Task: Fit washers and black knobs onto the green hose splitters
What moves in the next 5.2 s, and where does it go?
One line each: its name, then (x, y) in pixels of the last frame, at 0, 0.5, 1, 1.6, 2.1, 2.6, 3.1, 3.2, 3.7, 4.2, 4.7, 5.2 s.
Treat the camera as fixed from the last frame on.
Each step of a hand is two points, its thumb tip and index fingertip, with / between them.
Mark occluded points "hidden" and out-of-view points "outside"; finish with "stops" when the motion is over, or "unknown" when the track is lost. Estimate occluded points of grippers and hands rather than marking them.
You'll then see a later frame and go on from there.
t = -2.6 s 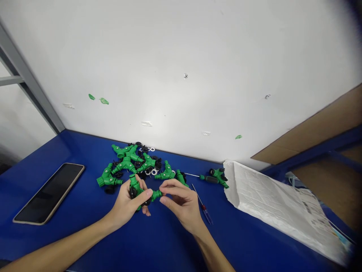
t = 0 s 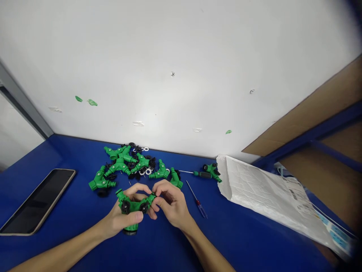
green hose splitter: (134, 208) (132, 208) (130, 208) (131, 203) (134, 203) (145, 191) (161, 185) (173, 180) (206, 164) (201, 164) stops
green hose splitter: (176, 178) (176, 178) (176, 178) (176, 178) (176, 178) (176, 178) (176, 178) (176, 178) (176, 178) (176, 178) (176, 181) (166, 182)
green and black screwdriver: (203, 175) (203, 175) (203, 175) (203, 175) (203, 175) (203, 175) (203, 175) (203, 175) (203, 175) (203, 175) (207, 181) (200, 191)
left hand: (143, 216)/(151, 194) (139, 203)/(149, 193) (139, 204)/(148, 190) (133, 190)/(147, 191) (136, 192)/(148, 190) (149, 196)/(147, 183) (150, 195)/(150, 180) (151, 195)/(151, 181) (152, 197)/(151, 189) (153, 199)/(152, 192) (150, 196)/(148, 192) (150, 193)/(150, 181)
right hand: (155, 199)/(156, 199) (152, 196)/(155, 202) (150, 196)/(151, 204) (151, 198)/(150, 190) (151, 197)/(150, 188) (161, 191)/(160, 184) (177, 180)/(174, 178) (190, 174)/(187, 172) (212, 162)/(212, 162) (210, 164)/(210, 166) (176, 188)/(174, 176) (170, 185)/(166, 187)

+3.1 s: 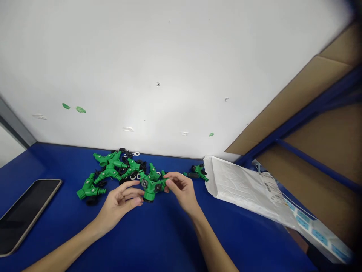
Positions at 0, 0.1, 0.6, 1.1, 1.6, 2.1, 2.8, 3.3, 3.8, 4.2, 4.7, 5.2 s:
green hose splitter: (151, 187) (162, 181) (194, 165) (189, 165) stops
green hose splitter: (163, 179) (163, 179) (163, 179) (163, 179) (164, 181) (151, 180) (143, 187) (136, 195) (116, 205) (121, 201) (125, 198) (124, 194)
green and black screwdriver: (192, 175) (192, 175) (192, 175) (192, 175) (194, 180) (186, 189) stops
left hand: (140, 197)/(140, 183) (141, 197)/(141, 184) (143, 199)/(142, 192) (144, 201)/(142, 195) (141, 199)/(139, 196) (140, 196)/(140, 184) (140, 190)/(142, 186) (144, 208)/(148, 186) (143, 197)/(143, 195) (143, 206)/(145, 196) (143, 203)/(145, 195) (140, 198)/(141, 187)
right hand: (166, 180)/(163, 179) (177, 175)/(175, 173) (198, 162)/(199, 162) (197, 164)/(197, 166) (167, 190)/(164, 178) (160, 186)/(156, 188) (152, 189)/(150, 194) (148, 199)/(148, 193) (112, 180)/(111, 185) (135, 173)/(137, 174) (139, 175)/(139, 177) (150, 188)/(149, 186)

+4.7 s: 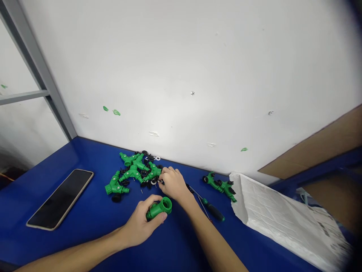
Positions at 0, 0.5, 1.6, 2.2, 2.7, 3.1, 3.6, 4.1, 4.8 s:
green hose splitter: (159, 208) (157, 204) (161, 211) (162, 212) (164, 214) (163, 216) (163, 215) (164, 226) (160, 255)
white washer: hidden (174, 194) (167, 209) (168, 212) (168, 214) (167, 216) (166, 214) (171, 229) (168, 258)
black threaded adapter ring: (116, 199) (116, 199) (116, 199) (116, 199) (116, 199) (116, 199) (116, 199) (116, 199) (151, 201)
left hand: (165, 214)/(166, 204) (163, 207)/(163, 195) (166, 217)/(167, 209) (166, 219)/(169, 208) (167, 221)/(171, 213) (167, 223)/(168, 219) (168, 223)/(170, 219) (169, 240)/(169, 233) outside/(168, 257)
right hand: (160, 182)/(159, 184) (174, 199)/(173, 197) (171, 215)/(166, 214) (169, 210)/(166, 203) (166, 215)/(167, 207) (164, 216)/(167, 209) (164, 212)/(167, 208) (171, 230)/(170, 220) (119, 203)/(120, 204)

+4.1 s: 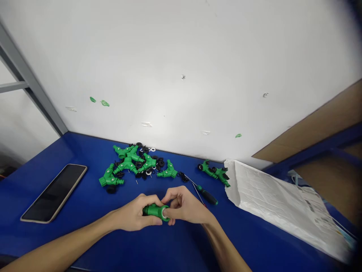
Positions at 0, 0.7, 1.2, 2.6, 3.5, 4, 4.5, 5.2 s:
green hose splitter: (156, 212) (156, 237) (155, 201) (151, 199) (151, 200) (150, 200) (150, 201) (148, 208)
white washer: (165, 214) (162, 240) (162, 199) hidden hidden hidden hidden hidden
black threaded adapter ring: (111, 189) (145, 190) (172, 190) (166, 198) (165, 200) (164, 200) (162, 201) (159, 207)
left hand: (163, 224)/(163, 218) (149, 267)/(163, 239) (162, 209)/(162, 201) (160, 207)/(160, 203) (160, 207)/(160, 203) (159, 208)/(162, 200) (160, 210)/(162, 206) (157, 222)/(142, 214)
right hand: (164, 215)/(164, 206) (114, 194)/(116, 195) (166, 200)/(176, 193) (163, 206)/(162, 195) (162, 206)/(160, 195) (158, 211)/(159, 196) (161, 208)/(155, 196) (156, 216)/(161, 207)

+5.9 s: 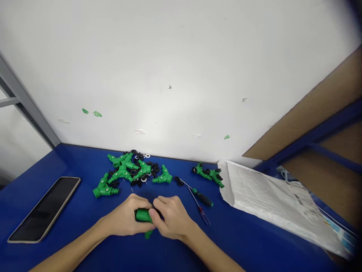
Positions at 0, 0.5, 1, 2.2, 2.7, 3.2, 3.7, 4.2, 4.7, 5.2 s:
green hose splitter: (144, 217) (143, 220) (145, 213) (142, 210) (143, 212) (142, 213) (141, 213) (146, 224) (147, 223) (148, 220)
black threaded adapter ring: hidden hidden (155, 209) (152, 206) (152, 208) (151, 209) (151, 211) (156, 223) (155, 225) (154, 220)
white washer: hidden hidden hidden (154, 205) (153, 206) (152, 209) (152, 209) (157, 224) (156, 227) (154, 220)
left hand: (153, 225)/(147, 226) (154, 229)/(145, 231) (155, 221)/(151, 219) (154, 215)/(151, 211) (154, 218)/(153, 210) (154, 220)/(149, 217) (153, 223)/(153, 210) (155, 231)/(155, 224) (156, 238)/(160, 218) (156, 232)/(158, 221)
right hand: (152, 209)/(159, 216) (153, 213)/(157, 222) (154, 175)/(153, 177) (155, 205)/(153, 206) (156, 211)/(152, 211) (155, 215)/(149, 213) (154, 212)/(150, 203) (157, 228)/(150, 211) (157, 230)/(154, 211) (152, 224)/(153, 209)

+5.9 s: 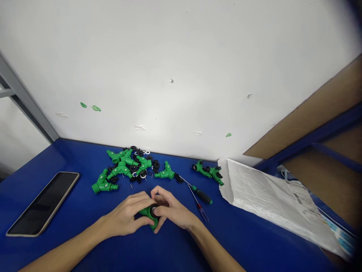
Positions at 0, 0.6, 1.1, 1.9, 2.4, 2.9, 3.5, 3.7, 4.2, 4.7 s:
green hose splitter: (148, 213) (145, 209) (144, 208) (149, 204) (148, 204) (146, 202) (140, 192) (140, 191) (143, 207) (142, 209)
black threaded adapter ring: (154, 211) (151, 207) (150, 207) (148, 196) (147, 196) (146, 198) hidden hidden hidden hidden
white washer: (154, 211) (151, 207) (150, 207) (148, 196) (147, 197) (146, 197) hidden hidden hidden hidden
small black O-ring: hidden hidden hidden hidden hidden hidden hidden (153, 172) (157, 188) (157, 192)
left hand: (154, 222)/(158, 211) (150, 217)/(156, 205) (149, 217)/(154, 206) (146, 206)/(151, 197) (145, 205)/(151, 198) (148, 206)/(152, 192) (141, 186)/(134, 184) (144, 188)/(140, 179) (152, 201)/(154, 194) (152, 203)/(155, 197)
right hand: (150, 213)/(153, 201) (155, 199)/(155, 196) unknown

